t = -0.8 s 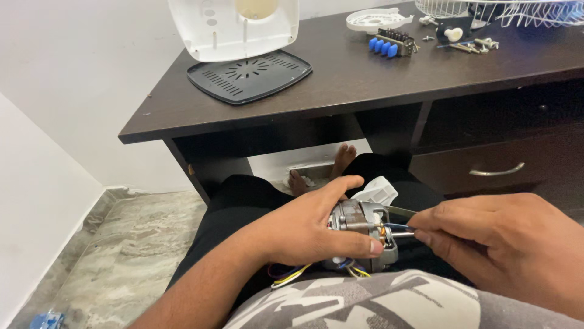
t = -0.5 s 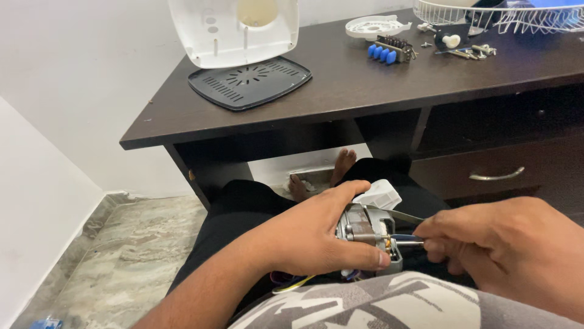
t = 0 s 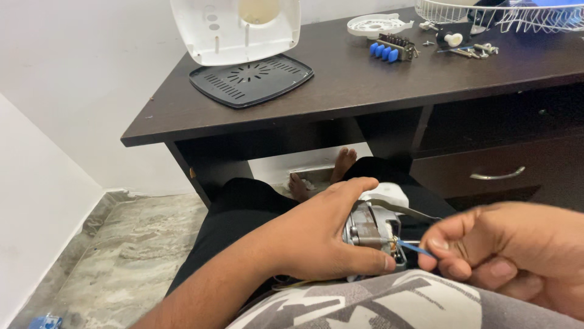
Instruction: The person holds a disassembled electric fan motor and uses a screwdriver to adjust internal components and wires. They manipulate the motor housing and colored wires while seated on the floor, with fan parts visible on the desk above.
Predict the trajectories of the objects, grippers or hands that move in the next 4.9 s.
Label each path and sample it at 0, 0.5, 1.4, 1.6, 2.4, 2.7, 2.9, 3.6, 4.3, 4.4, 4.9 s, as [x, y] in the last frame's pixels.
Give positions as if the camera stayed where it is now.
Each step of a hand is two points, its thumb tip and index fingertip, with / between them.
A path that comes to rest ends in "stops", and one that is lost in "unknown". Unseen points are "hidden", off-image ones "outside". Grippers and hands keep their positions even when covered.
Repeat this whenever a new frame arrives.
thin blue blade tool: [415, 249] [411, 240] [411, 243] [414, 243] [423, 244] [403, 232] [401, 232] [418, 263] [412, 254] [411, 253] [407, 247]
left hand: [386, 270]/[369, 184] [387, 264]/[366, 191] [386, 263]/[370, 193] [385, 263]/[370, 195] [384, 260]/[370, 197] [383, 258]/[371, 201] [382, 255]/[368, 201] [391, 286]/[392, 201] [387, 268]/[376, 198] [387, 269]/[376, 198] [390, 276]/[384, 194]
right hand: [433, 248]/[432, 264] [425, 248]/[424, 245] [417, 252]/[415, 247] [428, 254]/[419, 241] [416, 232]/[417, 253] [421, 241]/[402, 230] [419, 248]/[417, 241] [426, 263]/[418, 275] [422, 253]/[396, 235] [427, 254]/[402, 235] [422, 242]/[421, 243]

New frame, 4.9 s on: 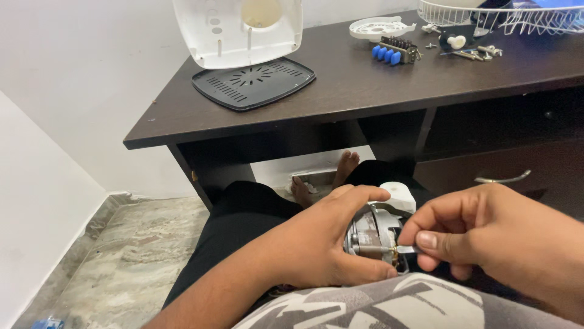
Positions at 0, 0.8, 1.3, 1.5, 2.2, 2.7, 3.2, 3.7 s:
metal fan motor with wires: [375, 236] [366, 234] [371, 234] [371, 232] [384, 227] [376, 225] [368, 224] [368, 227]
thin blue blade tool: [408, 249] [403, 245] [399, 241] [403, 237] [413, 241] [426, 239] hidden hidden
left hand: [389, 279]/[384, 196] [378, 261]/[369, 201] [388, 267]/[374, 198] [386, 263]/[372, 200] [401, 268]/[393, 190] [394, 262]/[381, 182] [387, 255]/[372, 184] [385, 263]/[375, 189]
right hand: [422, 244]/[421, 245] [415, 250]/[392, 229] [403, 242]/[406, 250] [418, 242]/[406, 243] [430, 243]/[421, 242] [422, 253]/[422, 243] [422, 243]/[394, 224] [415, 239]/[404, 232]

